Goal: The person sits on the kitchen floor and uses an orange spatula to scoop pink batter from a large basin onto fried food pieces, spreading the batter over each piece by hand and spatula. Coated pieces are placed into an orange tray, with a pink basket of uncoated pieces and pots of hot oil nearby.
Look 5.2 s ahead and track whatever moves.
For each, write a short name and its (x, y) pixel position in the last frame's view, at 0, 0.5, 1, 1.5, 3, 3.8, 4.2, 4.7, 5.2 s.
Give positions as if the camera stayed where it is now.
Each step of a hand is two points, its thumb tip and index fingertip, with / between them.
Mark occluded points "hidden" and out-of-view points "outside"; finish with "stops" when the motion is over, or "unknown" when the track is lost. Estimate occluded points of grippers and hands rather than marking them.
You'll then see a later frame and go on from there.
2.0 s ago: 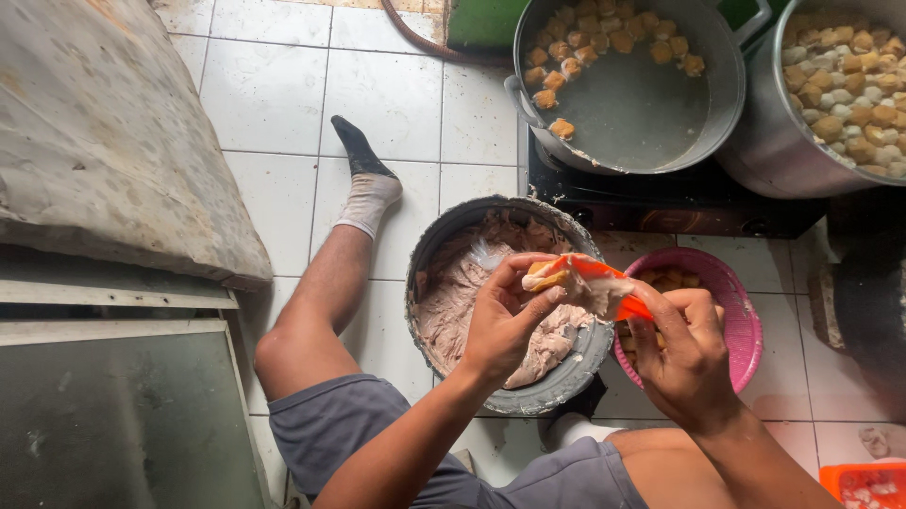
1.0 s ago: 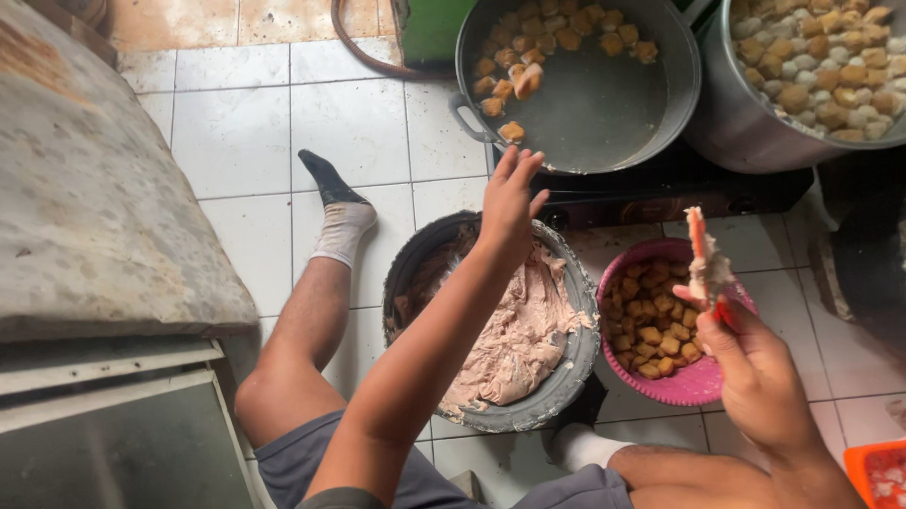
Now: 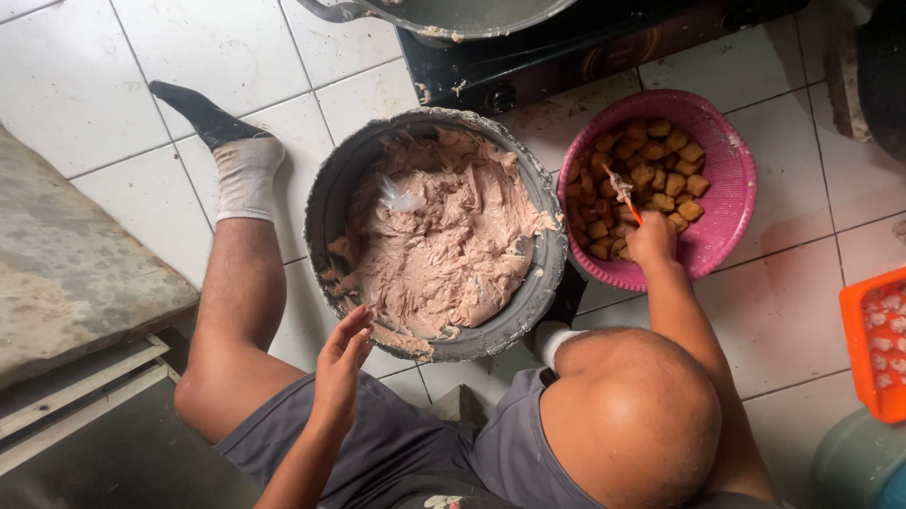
orange spatula: (623, 195) (736, 186) (373, 235) (491, 259) (550, 220) (508, 290) (531, 272) (527, 270) (586, 227)
fried tofu piece: hidden (620, 246) (338, 316) (325, 275) (499, 338) (462, 318) (433, 338) (351, 299) (385, 268)
left hand: (363, 333)/(364, 309) (342, 390)/(360, 341) (329, 311)/(381, 291) (321, 289)/(333, 246) (502, 332)/(511, 318) (442, 328)/(449, 251) (431, 404)/(389, 252) (382, 288)/(253, 246) (397, 314)/(319, 216)
right hand: (615, 220)/(620, 204) (645, 265)/(640, 247) (373, 331)/(355, 311) (483, 262)/(482, 256) (527, 332)/(536, 305) (543, 338)/(529, 317) (571, 309)/(580, 274) (573, 314)/(577, 275) (614, 289)/(588, 264)

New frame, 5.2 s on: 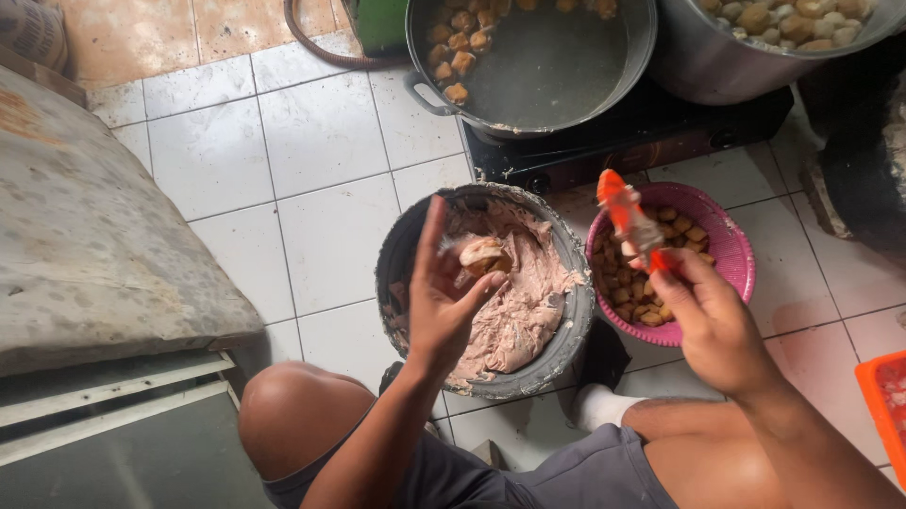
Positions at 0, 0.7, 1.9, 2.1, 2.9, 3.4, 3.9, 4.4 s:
orange spatula: (634, 230) (675, 228) (657, 248) (623, 279) (542, 300) (534, 263) (495, 224) (481, 236)
fried tofu piece: hidden hidden (636, 263) (574, 303) (342, 290) (357, 294) (362, 293) (448, 299)
left hand: (491, 288)/(437, 220) (483, 106)/(434, 99) (473, 328)/(467, 297) (478, 313)/(487, 282) (345, 296)/(342, 274) (355, 296)/(361, 269) (359, 295)/(365, 283) (452, 301)/(445, 307)
right hand: (658, 274)/(636, 261) (689, 268)/(657, 260) (641, 277)/(639, 258) (616, 325)/(595, 301) (539, 306)/(534, 301) (529, 259)/(524, 254) (501, 247)/(494, 243) (459, 288)/(467, 282)

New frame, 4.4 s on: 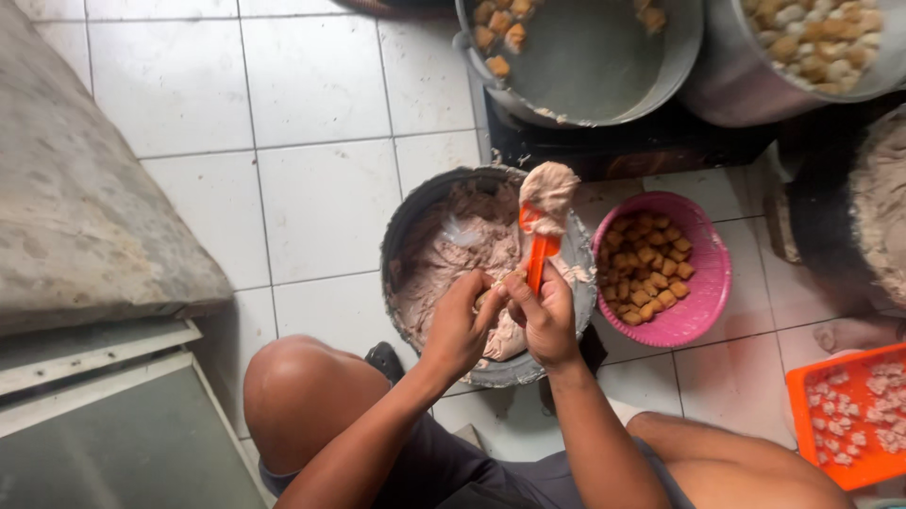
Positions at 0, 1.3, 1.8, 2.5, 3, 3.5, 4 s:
orange spatula: (544, 226) (516, 277) (479, 295) (658, 243) (723, 265) (732, 258) (640, 269)
fried tofu piece: (497, 287) (474, 260) (461, 260) (523, 222) hidden hidden hidden
left hand: (502, 290)/(491, 295) (489, 275)/(472, 226) (454, 273)/(440, 217) (532, 215)/(534, 207) (487, 183)/(475, 155) (471, 254)/(476, 249) (464, 250)/(475, 248)
right hand: (515, 278)/(519, 272) (547, 304)/(543, 284) (525, 320)/(517, 298) (646, 278)/(623, 262) (692, 278)/(677, 270) (687, 254)/(695, 269) (620, 289)/(633, 289)

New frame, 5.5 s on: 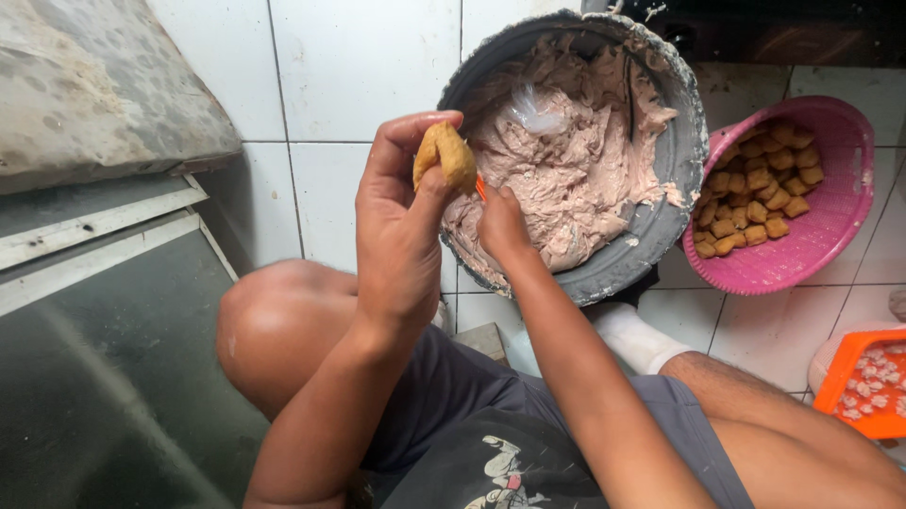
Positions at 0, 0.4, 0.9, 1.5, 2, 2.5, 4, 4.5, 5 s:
orange spatula: (480, 187) (455, 221) (625, 188) (648, 202) (603, 194) (646, 212) (812, 209) (874, 221) (724, 180)
fried tofu piece: (444, 158) (444, 155) (551, 215) (562, 178) (581, 166) (607, 182) hidden hidden hidden
left hand: (448, 167)/(447, 138) (445, 159)/(442, 122) (560, 207)/(544, 201) (564, 176)/(566, 175) (565, 176)/(579, 130) (602, 209)/(602, 160) outside (540, 181)/(554, 159) (553, 177)/(570, 160)
right hand: (489, 203)/(477, 178) (457, 235)/(451, 221) (593, 238)/(583, 226) (631, 236)/(600, 251) (609, 222)/(602, 207) (647, 239)/(666, 217) (781, 239)/(752, 225) (850, 189)/(818, 201) (689, 202)/(699, 185)

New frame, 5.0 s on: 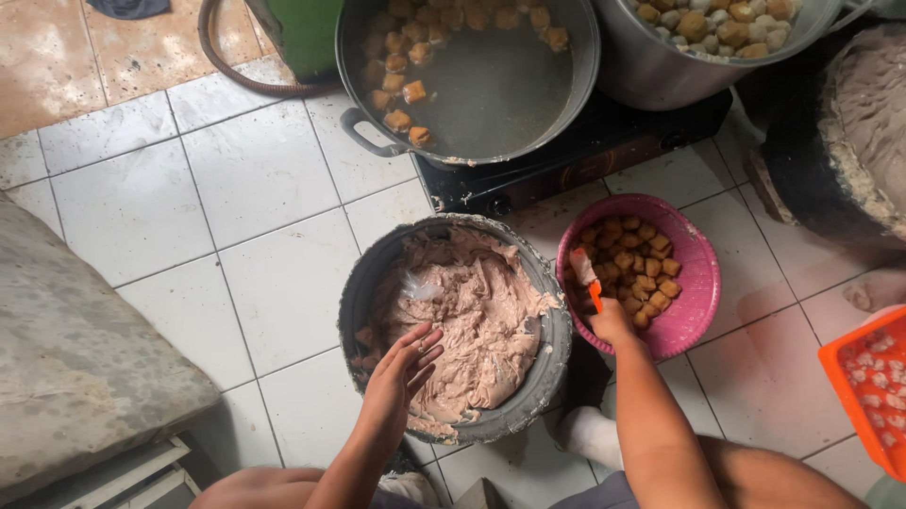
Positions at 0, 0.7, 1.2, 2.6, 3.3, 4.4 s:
orange spatula: (589, 280) (646, 280) (481, 310) (472, 375) (517, 314) (491, 316)
fried tofu piece: hidden (589, 284) hidden (334, 368) (341, 375) (361, 374)
left hand: (411, 346)/(427, 326) (421, 354)/(438, 331) (429, 366)/(445, 348) (312, 358)/(319, 354) (320, 363)/(325, 362) (343, 360)/(348, 360)
right hand: (574, 307)/(576, 291) (590, 276)/(598, 270) (449, 362)/(452, 352) (475, 388)/(466, 389) (513, 311)/(505, 311) (484, 324)/(477, 327)

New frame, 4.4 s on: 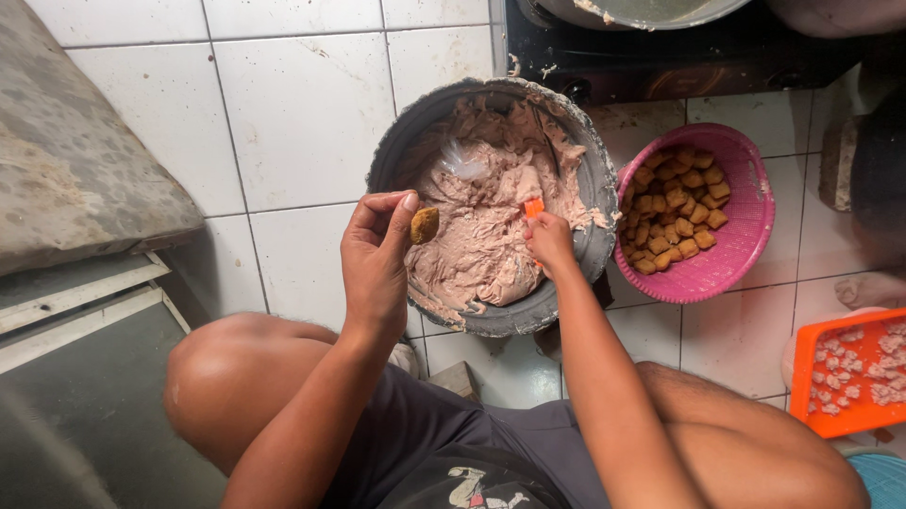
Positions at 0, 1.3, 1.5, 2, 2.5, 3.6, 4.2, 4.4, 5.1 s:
orange spatula: (534, 206) (570, 205) (572, 201) (529, 212) (540, 218) (603, 207) (546, 266) stops
fried tofu piece: (423, 225) (522, 252) (517, 244) (485, 187) (503, 206) hidden hidden hidden hidden
left hand: (408, 202)/(410, 204) (513, 253)/(513, 240) (514, 246)/(523, 246) (477, 205)/(476, 183) (491, 219)/(498, 194) outside (429, 203)/(453, 186) (455, 209)/(481, 199) (472, 214)/(488, 198)
right hand: (524, 212)/(514, 213) (536, 250)/(541, 241) (538, 245)/(539, 234) (543, 243)/(529, 227) (554, 244)/(555, 217) (599, 233)/(576, 228) (624, 215)/(616, 213) (625, 221)/(637, 213) (659, 174)/(662, 173)

